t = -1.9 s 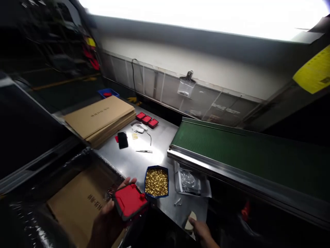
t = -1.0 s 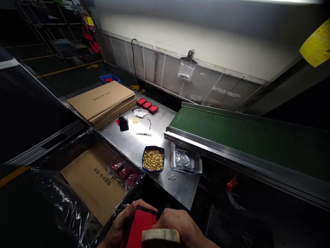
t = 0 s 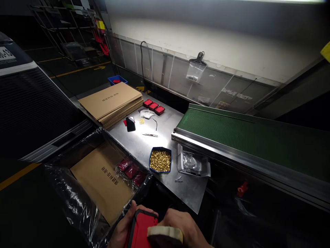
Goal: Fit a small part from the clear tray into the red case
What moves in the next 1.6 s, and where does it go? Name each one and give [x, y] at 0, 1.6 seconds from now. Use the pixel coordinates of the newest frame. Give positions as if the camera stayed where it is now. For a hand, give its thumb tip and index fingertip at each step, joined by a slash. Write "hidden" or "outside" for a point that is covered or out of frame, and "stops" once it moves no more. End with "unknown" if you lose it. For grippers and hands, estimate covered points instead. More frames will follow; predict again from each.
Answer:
red case with black trim: [141, 229] [167, 207]
beige half-round block: [165, 235] [207, 194]
right hand: [154, 245]/[161, 238] [181, 207]/[174, 196]

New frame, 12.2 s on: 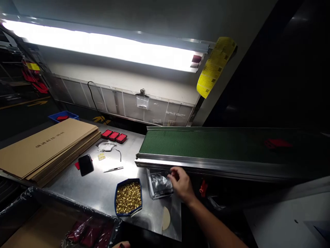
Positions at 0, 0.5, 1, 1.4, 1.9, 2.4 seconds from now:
small silver metal pins: hidden [181, 165] [156, 186] [129, 225] [119, 241] [121, 241]
right hand: [170, 176]/[170, 171] [181, 165]/[184, 164] [155, 186]/[160, 188] [131, 233]/[135, 232] outside [127, 247]/[121, 236]

